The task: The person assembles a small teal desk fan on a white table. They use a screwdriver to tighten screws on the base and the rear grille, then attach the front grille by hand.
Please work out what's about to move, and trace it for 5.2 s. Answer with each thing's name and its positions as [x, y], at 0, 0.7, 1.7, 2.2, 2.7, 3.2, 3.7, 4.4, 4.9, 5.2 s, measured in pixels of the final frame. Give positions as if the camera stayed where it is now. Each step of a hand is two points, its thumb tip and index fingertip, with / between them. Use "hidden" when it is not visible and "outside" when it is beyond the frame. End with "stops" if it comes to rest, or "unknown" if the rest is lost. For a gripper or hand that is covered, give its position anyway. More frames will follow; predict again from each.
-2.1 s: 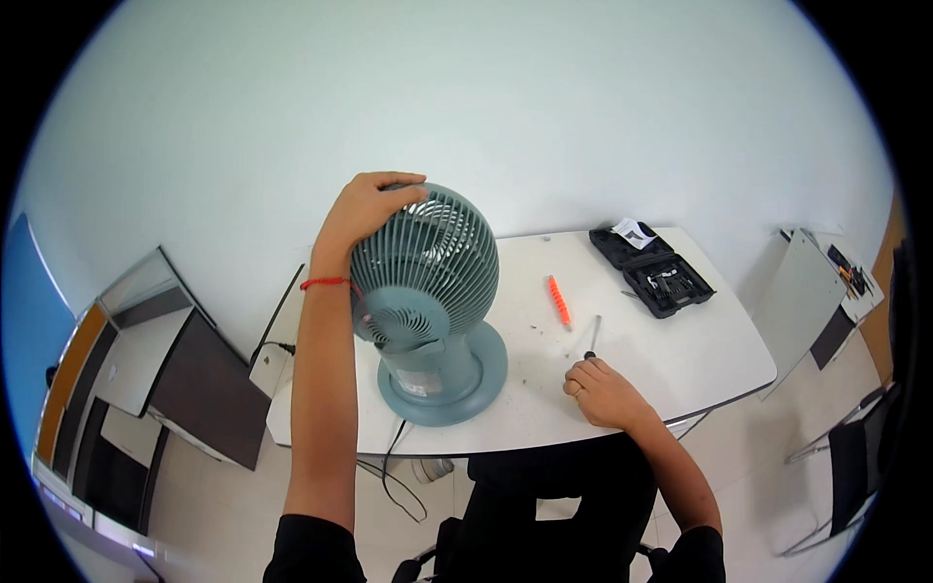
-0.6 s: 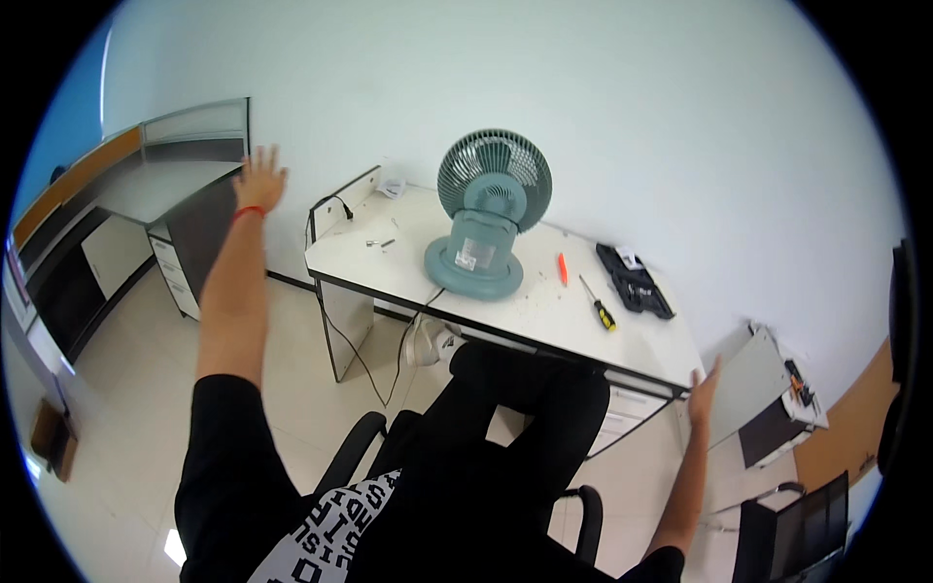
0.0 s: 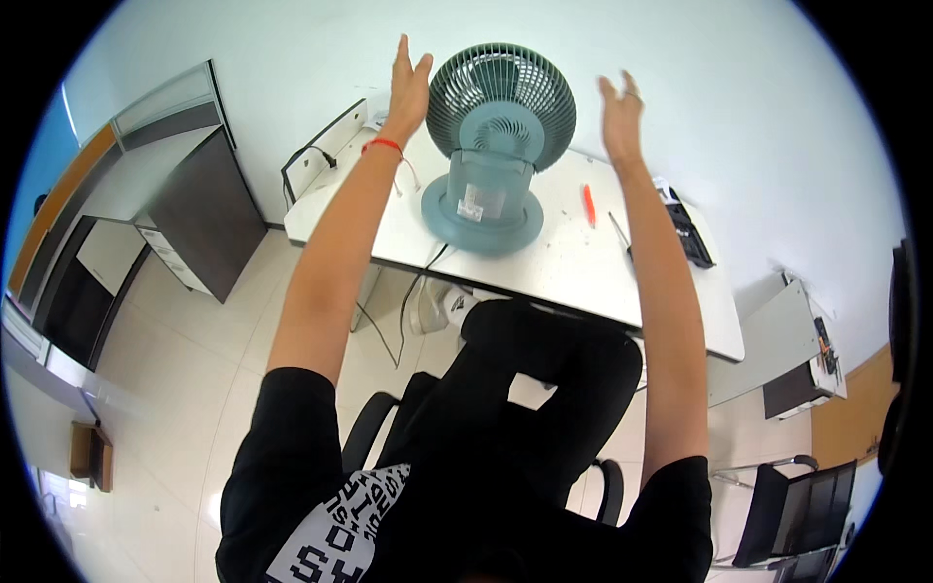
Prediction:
teal desk fan: [494, 149] [492, 150] [490, 155] [498, 161] [482, 169] [472, 162] [463, 166] [465, 147] [460, 149] [471, 151]
left hand: [425, 56]/[400, 38] [471, 64]/[459, 47] [558, 125]/[562, 87] [555, 135]/[562, 109] [536, 148]/[539, 126] [527, 149]/[530, 128] [534, 155]/[536, 135] [571, 263]/[580, 259] [371, 83]/[367, 65] [394, 84]/[412, 69]
right hand: [603, 81]/[618, 73] [561, 82]/[553, 65] [583, 143]/[561, 131] [627, 124]/[617, 124] [411, 83]/[397, 46] [408, 115]/[416, 96] [412, 111]/[404, 86] [468, 97]/[448, 67] [513, 96]/[490, 60] [537, 99]/[515, 62]

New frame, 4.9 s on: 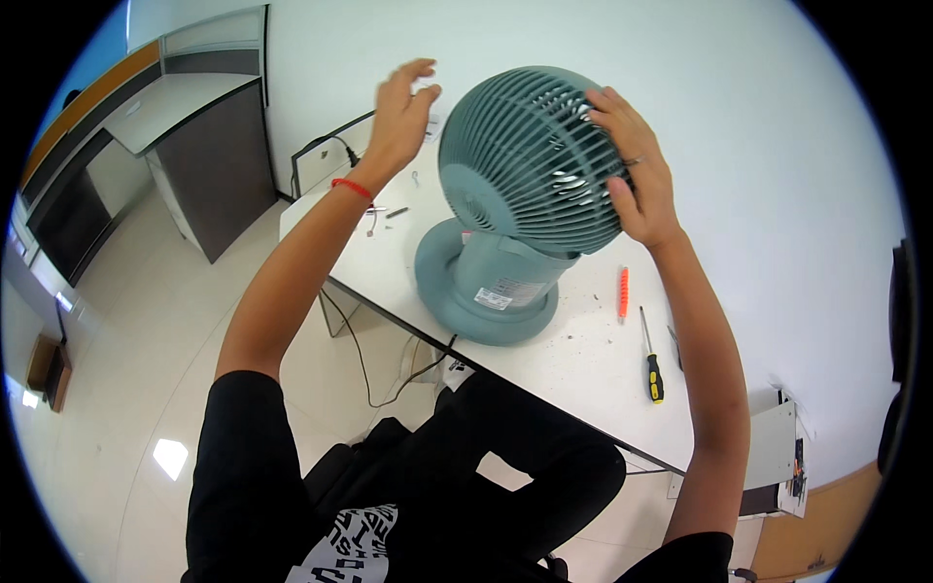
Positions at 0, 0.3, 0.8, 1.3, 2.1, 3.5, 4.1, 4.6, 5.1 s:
left hand: [434, 90]/[436, 65] [461, 100]/[488, 87] [489, 98]/[501, 82] [555, 111]/[533, 74] [589, 132]/[553, 80] [440, 122]/[486, 131] [558, 62]/[517, 103] [564, 77]/[530, 85] [557, 80]/[534, 105]
right hand: [608, 174]/[595, 116] [635, 188]/[621, 128] [646, 193]/[635, 137] [636, 205]/[633, 161] [634, 210]/[627, 169] [474, 155]/[490, 109] [396, 152]/[418, 122] [460, 276]/[467, 255] [608, 210]/[628, 156]

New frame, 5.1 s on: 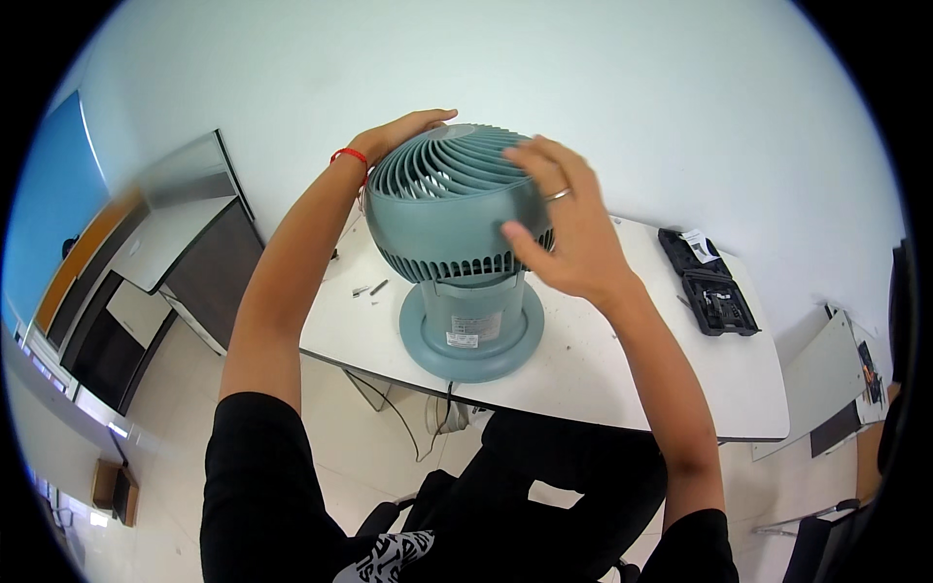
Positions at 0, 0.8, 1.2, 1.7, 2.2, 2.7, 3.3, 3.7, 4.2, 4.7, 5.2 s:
teal desk fan: [466, 251] [471, 249] [474, 249] [475, 248] [468, 249] [467, 248] [472, 254] [476, 251] [473, 251] [486, 265] [486, 265]
left hand: [455, 116]/[453, 146] [467, 112]/[469, 113] [545, 102]/[508, 98] [547, 147]/[504, 123] [513, 140]/[488, 112] [437, 121]/[448, 109] [399, 131]/[425, 122] [356, 151]/[384, 133] [362, 262]/[376, 244] [470, 490]/[482, 479] [472, 544]/[467, 538]
right hand: [516, 221]/[510, 162] [362, 272]/[377, 212] [338, 265]/[345, 211] [349, 267]/[329, 238] [474, 332]/[461, 323] [463, 159]/[453, 116] [413, 163]/[426, 118] [417, 160]/[430, 119] [440, 132]/[443, 109] [541, 498]/[525, 474] [528, 535]/[532, 528]

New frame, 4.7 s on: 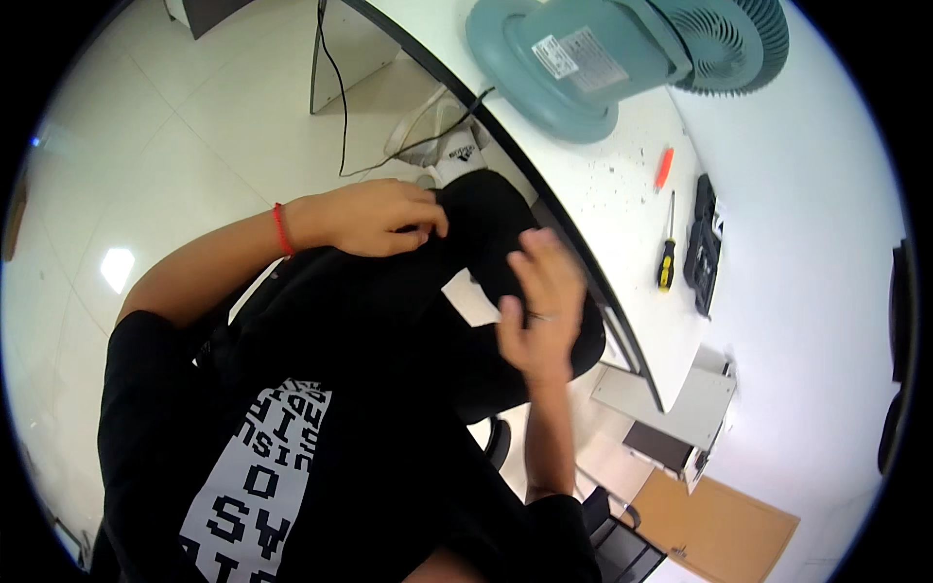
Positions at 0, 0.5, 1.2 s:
left hand: [411, 237]/[431, 232] [365, 306]/[360, 296] [390, 277]/[381, 276]
right hand: [503, 294]/[511, 255] [422, 325]/[430, 319] [423, 288]/[428, 284]

